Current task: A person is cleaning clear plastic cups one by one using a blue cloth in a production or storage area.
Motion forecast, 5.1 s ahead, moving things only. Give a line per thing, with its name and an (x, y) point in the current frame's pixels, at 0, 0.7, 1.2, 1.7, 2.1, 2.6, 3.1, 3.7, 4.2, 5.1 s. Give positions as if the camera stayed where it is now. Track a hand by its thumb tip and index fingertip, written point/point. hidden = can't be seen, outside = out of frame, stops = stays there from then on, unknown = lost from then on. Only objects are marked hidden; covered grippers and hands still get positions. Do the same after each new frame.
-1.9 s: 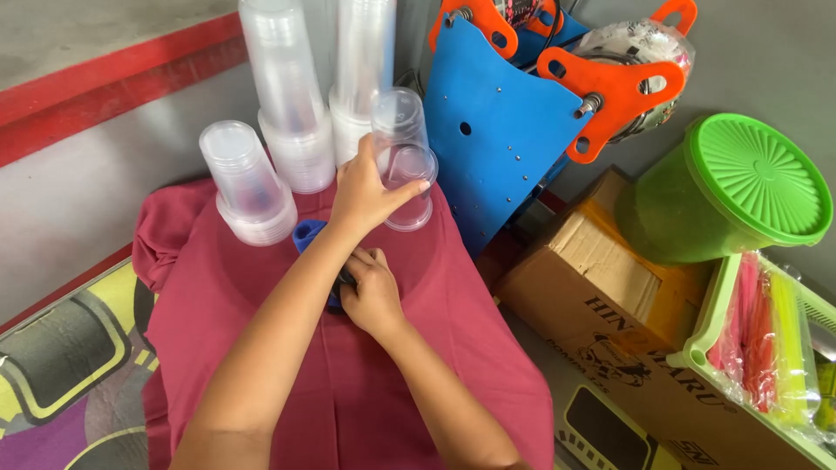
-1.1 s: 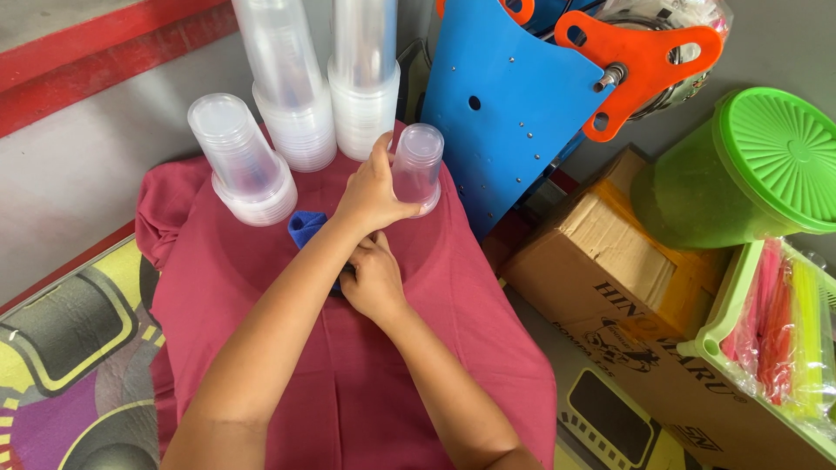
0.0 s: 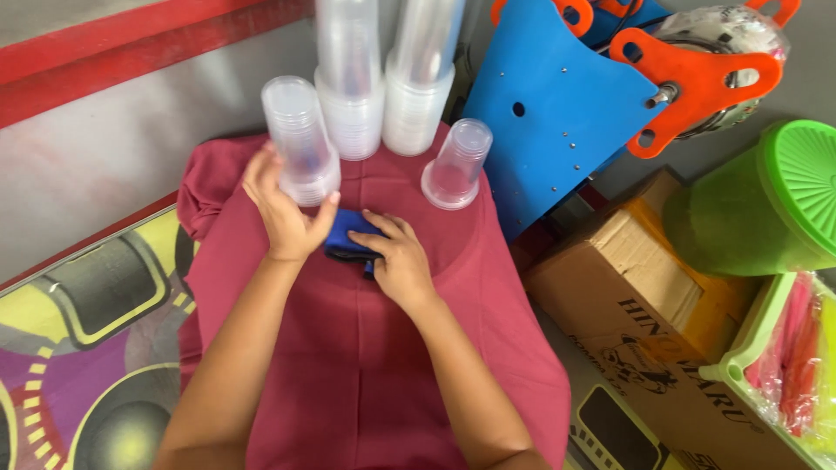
clear plastic cup: (299, 129) (299, 129) (300, 132) (307, 131) (305, 133) (305, 131) (303, 134) (297, 126) (169, 71) (325, 192)
blue cloth with black trim: (351, 236) (328, 225) (328, 225) (328, 225) (328, 225) (328, 225) (328, 225) (328, 225) (328, 225) (386, 228)
left hand: (335, 192)/(282, 154) (332, 196)/(273, 143) (337, 195)/(281, 144) (331, 192)/(283, 148) (334, 171)/(287, 122) (332, 159)/(288, 125) (330, 167)/(300, 122) (334, 145)/(281, 117) (253, 100)/(162, 65) (346, 213)/(311, 164)
right hand: (384, 255)/(351, 236) (330, 189)/(340, 156) (328, 181)/(343, 165) (320, 198)/(353, 150) (305, 201)/(340, 150) (306, 196)/(336, 149) (294, 205)/(328, 144) (287, 201)/(333, 146) (296, 214)/(348, 141) (392, 223)/(412, 173)

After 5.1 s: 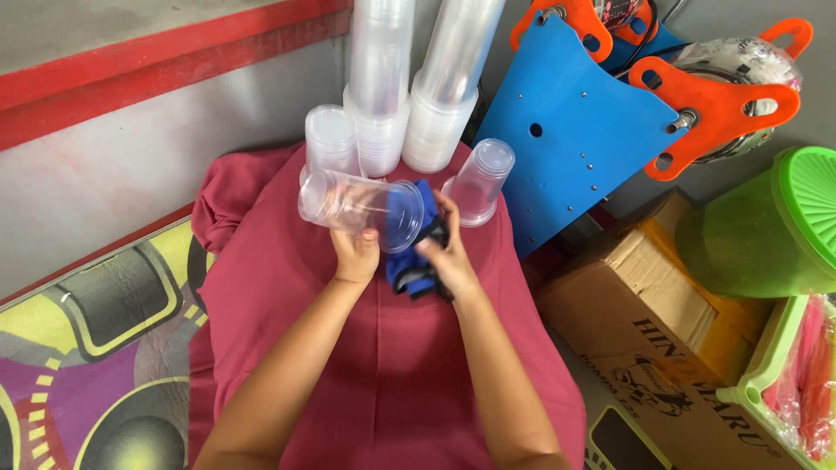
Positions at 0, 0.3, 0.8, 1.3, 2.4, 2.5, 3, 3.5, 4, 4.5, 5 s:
clear plastic cup: (362, 209) (396, 197) (405, 192) (404, 190) (415, 196) (406, 198) (399, 203) (399, 203) (401, 206) (394, 208) (395, 210)
blue cloth with black trim: (415, 244) (420, 230) (402, 202) (392, 185) (408, 196) (398, 199) (382, 195) (387, 205) (390, 207) (381, 201) (385, 216)
left hand: (380, 229)/(345, 180) (424, 239)/(377, 182) (398, 217)/(389, 179) (388, 206)/(385, 171) (389, 207)/(388, 175) (404, 221)/(398, 181) (410, 229)/(389, 193) (419, 239)/(403, 187) (388, 217)/(385, 186) (402, 222)/(389, 181) (402, 221)/(390, 185)
right hand: (422, 240)/(441, 191) (417, 233)/(435, 221) (386, 266)/(398, 198) (386, 228)/(397, 171) (377, 252)/(433, 170) (374, 258)/(412, 176) (387, 217)/(396, 176) (379, 263)/(388, 197) (369, 261)/(398, 182) (374, 251)/(388, 187) (372, 269)/(401, 186)

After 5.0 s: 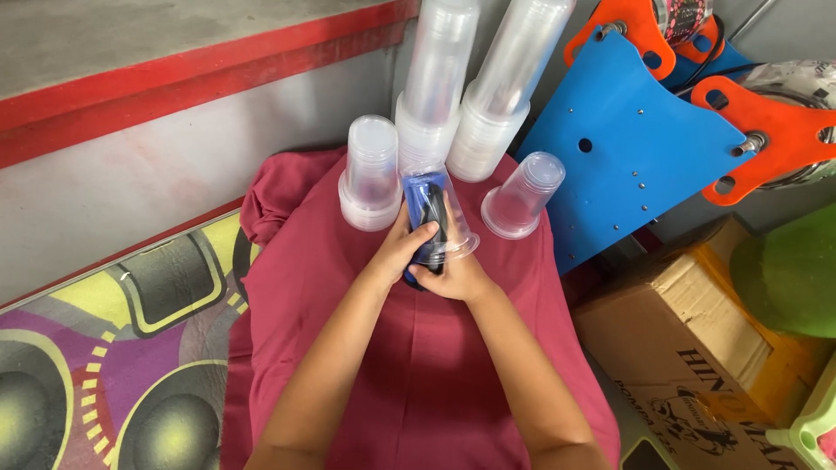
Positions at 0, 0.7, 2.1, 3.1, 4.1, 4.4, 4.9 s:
blue cloth with black trim: (426, 219) (445, 226) (432, 213) (427, 209) (429, 204) (426, 204) (433, 206)
left hand: (443, 224)/(433, 190) (444, 229)/(425, 186) (448, 233)/(404, 170) (444, 214)/(416, 170) (449, 228)/(432, 182) (457, 228)/(439, 180) (444, 234)/(430, 191)
right hand: (410, 270)/(445, 190) (453, 257)/(465, 190) (429, 260)/(438, 192) (426, 258)/(434, 196) (428, 258)/(440, 197) (424, 260)/(434, 199) (432, 257)/(446, 198)

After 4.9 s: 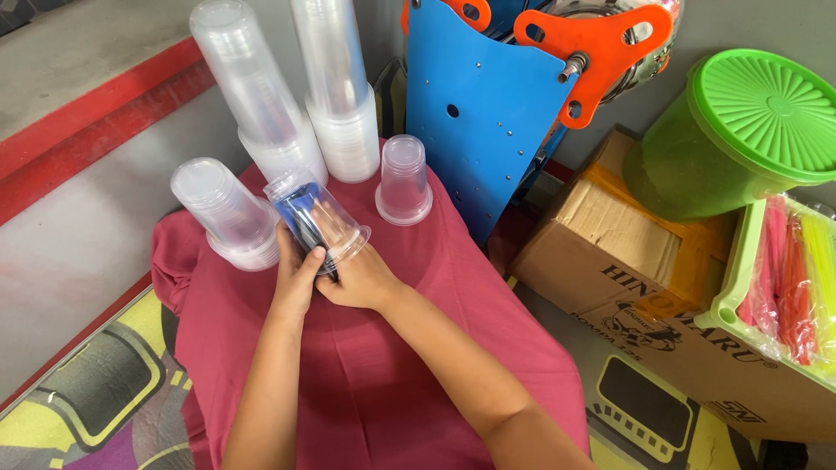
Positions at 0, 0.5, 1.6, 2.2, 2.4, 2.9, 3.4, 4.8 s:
clear plastic cup: (316, 219) (320, 221) (308, 225) (323, 224) (320, 224) (327, 223) (357, 252) (345, 265)
blue cloth with black trim: (306, 223) (309, 223) (301, 235) (335, 244) (326, 245) (370, 300) (402, 246) (338, 241)
left hand: (324, 247)/(299, 208) (315, 247)/(310, 208) (328, 245)/(280, 201) (333, 248)/(310, 210) (332, 245)/(301, 205) (341, 246)/(304, 202) (372, 289)/(352, 224) (379, 290)/(357, 231)
right hand: (329, 272)/(312, 211) (321, 273)/(312, 215) (329, 279)/(303, 216) (350, 275)/(338, 213) (343, 278)/(323, 221) (375, 320)/(362, 281) (401, 284)/(404, 232) (339, 283)/(324, 251)

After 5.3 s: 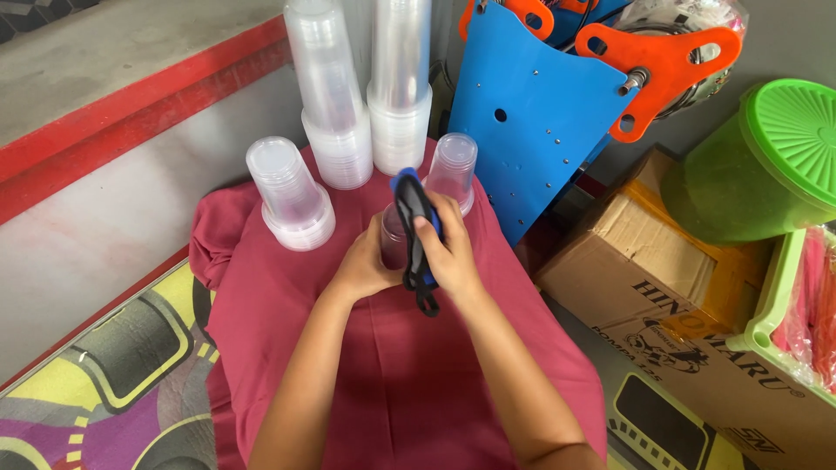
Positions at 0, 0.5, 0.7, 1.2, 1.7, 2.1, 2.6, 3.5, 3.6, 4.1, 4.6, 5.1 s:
clear plastic cup: (395, 236) (389, 221) (388, 223) (386, 226) (363, 229) (379, 232) (378, 233) (376, 225) stops
blue cloth with black trim: (417, 232) (431, 239) (397, 217) (413, 229) (403, 252) (416, 247) stops
left hand: (421, 275)/(399, 215) (407, 250)/(373, 197) (409, 260)/(383, 208) (400, 257)/(368, 197) (359, 232)/(359, 210) (368, 246)/(367, 202) (375, 237)/(361, 211) (377, 233)/(351, 191) (382, 238)/(354, 192) (400, 243)/(358, 204) (384, 239)/(351, 194) (399, 249)/(359, 198)
right hand: (418, 218)/(419, 191) (435, 236)/(436, 210) (394, 254)/(389, 224) (419, 217)/(415, 193) (401, 257)/(403, 222) (410, 240)/(410, 208) (410, 240)/(409, 207) (405, 250)/(415, 205) (404, 252)/(414, 207) (406, 252)/(415, 211) (404, 246)/(417, 208) (403, 256)/(410, 217)

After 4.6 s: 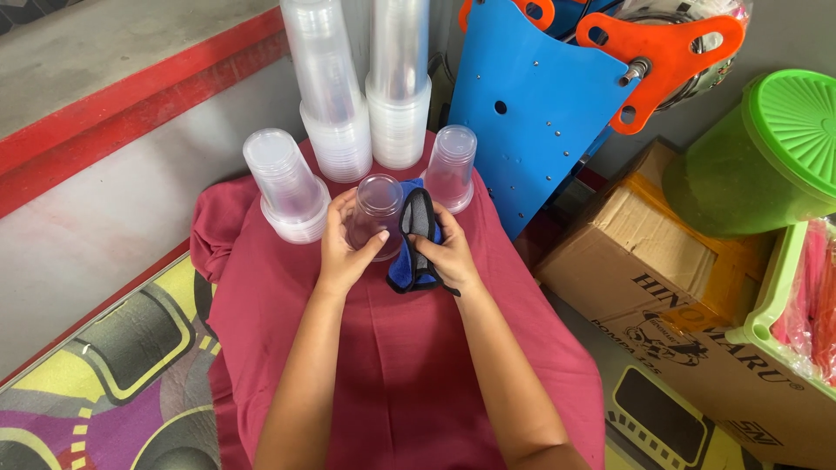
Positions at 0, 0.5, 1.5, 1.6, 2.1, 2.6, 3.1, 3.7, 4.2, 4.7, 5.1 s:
clear plastic cup: (376, 217) (374, 218) (380, 218) (376, 215) (378, 222) (375, 221) (394, 220) (403, 218) (393, 226) (393, 225) (388, 221)
blue cloth with black trim: (415, 238) (414, 244) (419, 236) (421, 237) (425, 235) (424, 238) (435, 230) (440, 231) (431, 234) stops
left hand: (386, 233)/(353, 188) (401, 243)/(361, 192) (401, 245)/(362, 187) (400, 246)/(356, 186) (409, 252)/(375, 196) (407, 250)/(365, 198) (409, 257)/(379, 195) (408, 258)/(380, 202) (406, 261)/(380, 203) (401, 263)/(374, 198) (411, 255)/(368, 194)
right hand: (406, 240)/(418, 203) (405, 251)/(411, 211) (417, 228)/(421, 202) (415, 231)/(424, 197) (421, 226)/(430, 199) (421, 227)/(427, 200) (432, 220)/(438, 203) (434, 221)/(438, 205) (425, 223)/(429, 202) stops

